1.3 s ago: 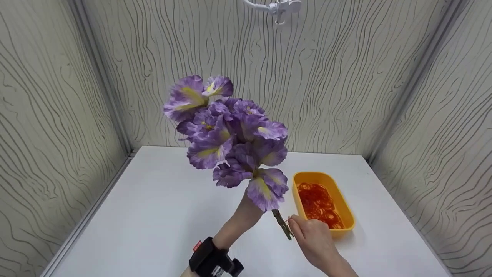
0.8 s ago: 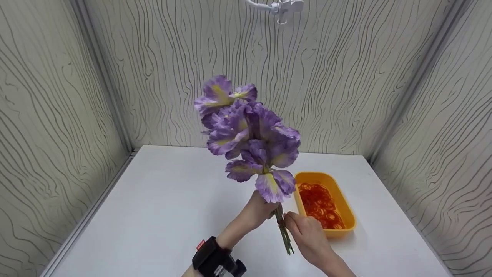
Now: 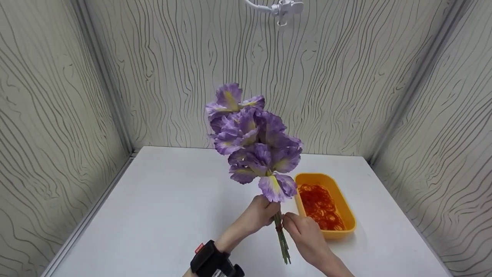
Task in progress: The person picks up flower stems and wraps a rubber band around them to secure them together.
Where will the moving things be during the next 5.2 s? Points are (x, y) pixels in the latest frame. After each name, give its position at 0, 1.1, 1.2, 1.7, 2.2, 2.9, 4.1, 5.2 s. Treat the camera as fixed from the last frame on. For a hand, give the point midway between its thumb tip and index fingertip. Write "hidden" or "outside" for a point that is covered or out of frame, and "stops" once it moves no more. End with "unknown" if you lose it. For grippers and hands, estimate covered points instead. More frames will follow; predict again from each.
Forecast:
bunch of purple iris flowers: (261, 155) (266, 154) (266, 155) (263, 155) (262, 164) (267, 178) (263, 193) (263, 196)
left hand: (287, 213) (278, 211) (280, 212) (280, 203) (284, 203) (275, 210) (231, 209) (227, 210)
right hand: (288, 228) (278, 232) (277, 232) (278, 229) (278, 234) (277, 236) (273, 242) (273, 246)

